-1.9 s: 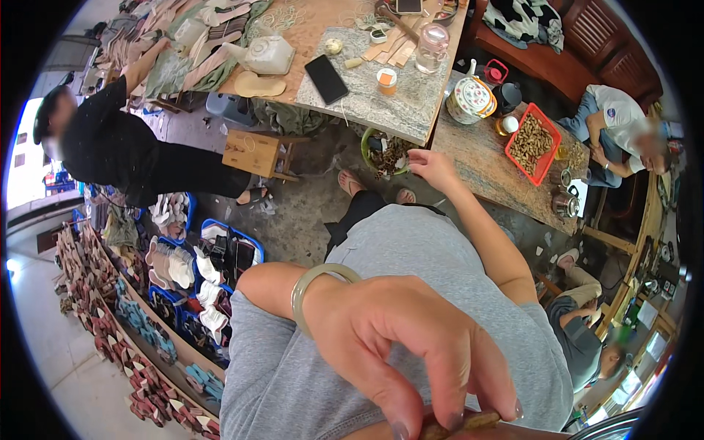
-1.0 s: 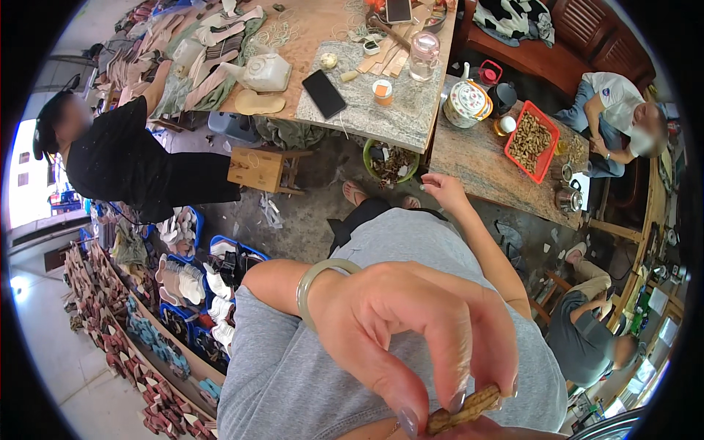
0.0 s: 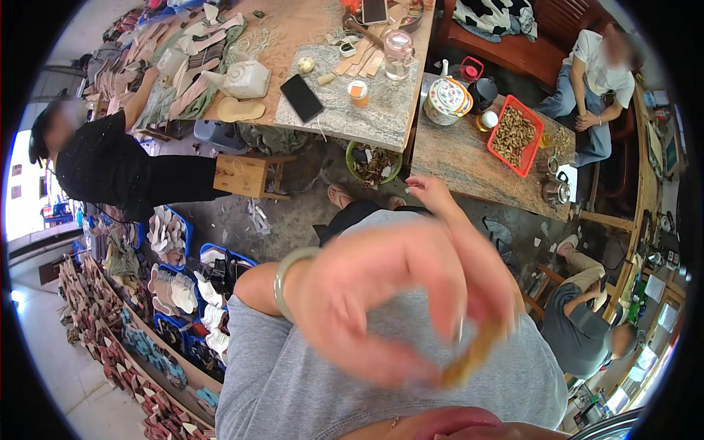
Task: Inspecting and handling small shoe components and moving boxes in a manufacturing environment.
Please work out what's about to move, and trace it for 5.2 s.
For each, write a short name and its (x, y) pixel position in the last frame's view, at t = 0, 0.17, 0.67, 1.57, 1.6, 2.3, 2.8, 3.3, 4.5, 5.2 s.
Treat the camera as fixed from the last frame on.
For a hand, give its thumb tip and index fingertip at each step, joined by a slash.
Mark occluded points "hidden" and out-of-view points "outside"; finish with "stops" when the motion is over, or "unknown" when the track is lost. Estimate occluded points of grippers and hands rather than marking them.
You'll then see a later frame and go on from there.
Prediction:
peanut in shell: (473, 354) (418, 176) (359, 175) hidden hidden hidden hidden hidden hidden hidden
handful of peanuts: hidden hidden hidden hidden hidden (500, 153) (503, 156) (496, 152) (490, 155) (401, 182)
left hand: (424, 360)/(450, 321) (405, 201)/(407, 173) (356, 181)/(362, 170) (381, 170)/(382, 171) (386, 171)/(387, 171) (423, 196)/(421, 196) (432, 190)/(430, 192) (433, 197)/(430, 198) (478, 143)/(492, 150) (399, 189)/(408, 186)
right hand: (409, 189)/(407, 182) (413, 192)/(412, 184) (432, 209)/(436, 204) (481, 191)/(481, 191) (487, 185)/(487, 187) (493, 151)/(505, 151) (501, 156)/(500, 157) (493, 150)/(496, 152) (503, 161)/(502, 143) (406, 189)/(400, 167)

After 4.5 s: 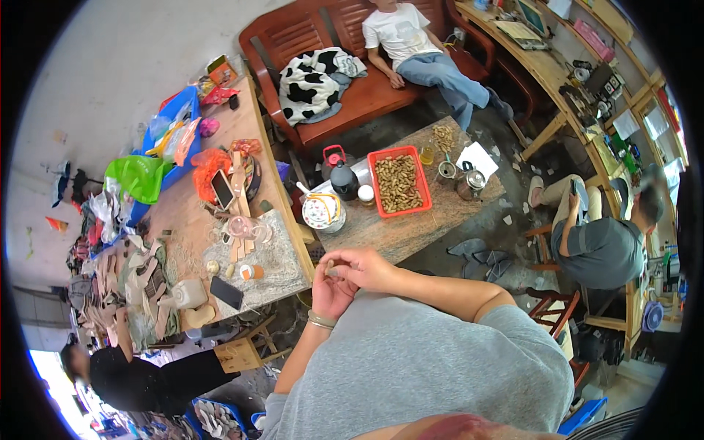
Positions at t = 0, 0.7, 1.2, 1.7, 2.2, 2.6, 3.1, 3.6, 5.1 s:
handful of peanuts: (331, 271) (285, 337) (265, 377) (260, 376) (267, 364) (267, 351) (248, 348) (246, 367) (237, 379)
left hand: (326, 262)/(339, 258) (291, 339)/(298, 331) (260, 368)/(273, 375) (256, 369)/(270, 369) (260, 357)/(272, 349) (260, 350)/(272, 339) (237, 344)/(249, 337) (233, 361)/(250, 366) (221, 365)/(243, 374)
right hand: (335, 272)/(324, 262) (285, 343)/(273, 332) (272, 375)/(264, 369) (260, 370)/(255, 365) (262, 355)/(260, 353) (264, 347)/(260, 345) (240, 339)/(237, 337) (244, 356)/(239, 353) outside

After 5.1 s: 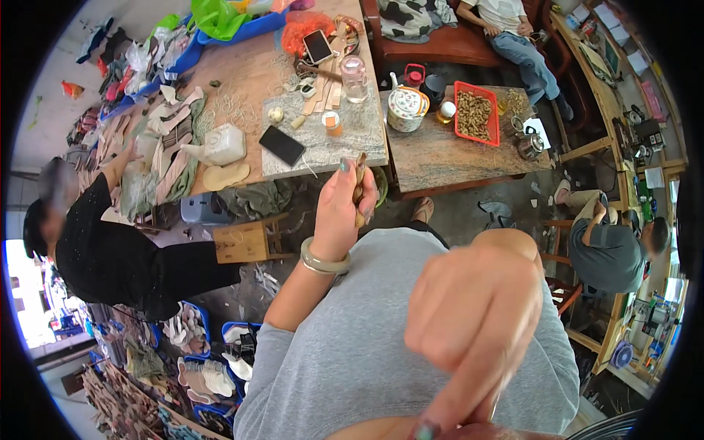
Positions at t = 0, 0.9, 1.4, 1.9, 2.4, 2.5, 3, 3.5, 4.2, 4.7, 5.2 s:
handful of peanuts: (359, 191) (374, 209) (360, 198) (358, 205) (346, 222) (345, 222) (367, 210) (352, 229) (352, 235) (357, 219) (357, 219)
left hand: (345, 161)/(368, 188) (376, 186)/(382, 209) (351, 168)/(375, 170) (360, 177)/(369, 157) (345, 177)/(366, 184) (344, 176)/(365, 187) (361, 177)/(368, 199) (345, 195)/(364, 212) (356, 203)/(372, 218) (352, 192)/(369, 204) (346, 190)/(370, 190)
right hand: (456, 396)/(405, 369) (376, 170)/(377, 184) (391, 162)/(379, 151) (376, 182)/(372, 171) (382, 214)/(380, 201) (399, 290)/(419, 280) (418, 384)/(445, 366) (376, 212)/(362, 198) (376, 218)/(358, 202) (367, 198)/(355, 188) (361, 191)/(350, 184)

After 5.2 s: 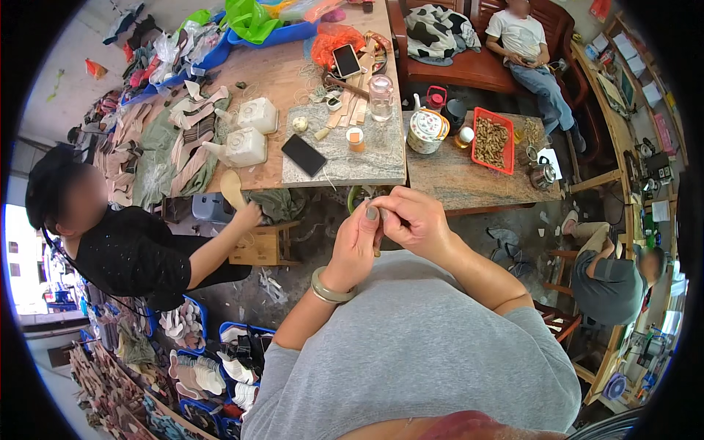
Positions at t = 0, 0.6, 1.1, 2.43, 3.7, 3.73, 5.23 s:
handful of peanuts: (377, 236) (379, 231) (380, 238) (379, 206) hidden hidden hidden
left hand: (370, 209)/(392, 210) (370, 212)/(390, 205) (376, 216)/(395, 223) (382, 211)/(379, 190) (331, 415)/(414, 393) (325, 414)/(411, 395) (353, 221)/(352, 227)
right hand: (384, 211)/(375, 203) (384, 212)/(376, 203) (388, 206)/(386, 207) (387, 195)/(383, 198) (395, 179)/(386, 177) (396, 179)/(386, 177) (368, 238)/(355, 248)

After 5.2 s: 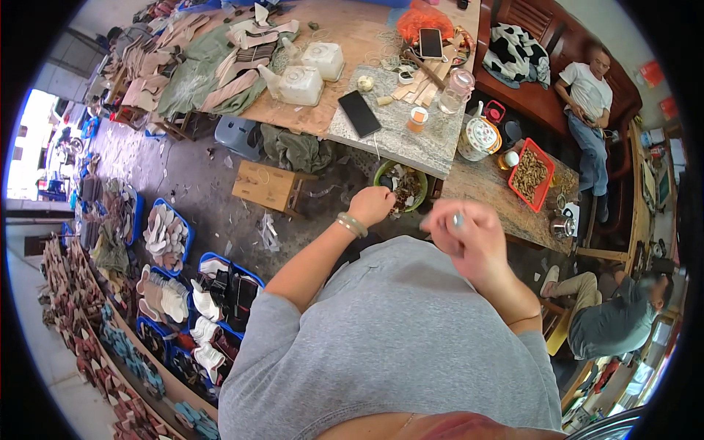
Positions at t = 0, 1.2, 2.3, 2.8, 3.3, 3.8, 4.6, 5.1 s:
handful of peanuts: hidden hidden (322, 201) (362, 177) (400, 150) (428, 162) (436, 156) (422, 149)
left hand: (390, 195)/(386, 201) (336, 208)/(346, 213) (312, 197)/(327, 207) (358, 170)/(368, 177) (391, 145)/(396, 152) (418, 143)/(425, 155) (436, 157)/(442, 164) (420, 154)/(424, 155)
right hand: (448, 219)/(426, 223) (389, 196)/(393, 195) (327, 195)/(322, 194) (366, 158)/(357, 160) (411, 143)/(400, 140) (433, 149)/(418, 151) (440, 153)/(434, 156) (430, 149)/(419, 150)

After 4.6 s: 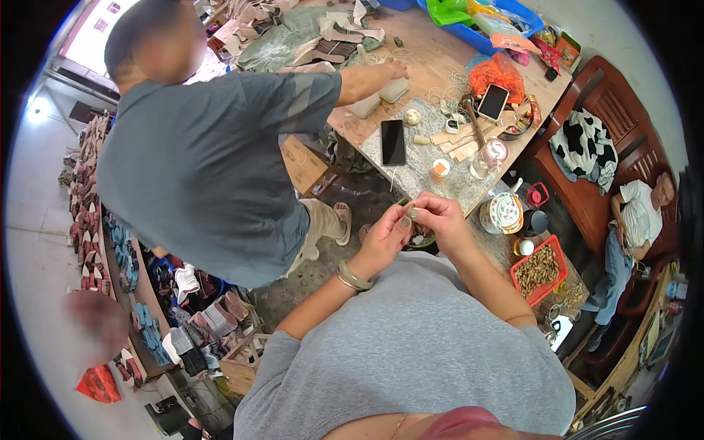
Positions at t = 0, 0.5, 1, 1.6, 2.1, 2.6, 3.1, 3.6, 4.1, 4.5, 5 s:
handful of peanuts: (408, 213) (397, 202) (404, 205) (413, 207) (409, 210) stops
left hand: (404, 215)/(413, 223) (392, 205)/(402, 207) (398, 204)/(408, 203) (413, 209)/(421, 213) (406, 211)/(407, 223) (403, 213)/(405, 227) (402, 214)/(408, 228) (403, 212)/(413, 223) (398, 204)/(409, 197) (406, 209)/(413, 211) (406, 209)/(414, 228)
right hand: (412, 213)/(407, 213) (402, 205)/(393, 201) (411, 206)/(401, 202) (421, 207)/(410, 203) (420, 215)/(415, 206) (437, 203)/(436, 196) (531, 334)/(512, 332) (415, 216)/(411, 214) (412, 220)/(412, 213) (415, 215)/(414, 208) (417, 216)/(414, 209)

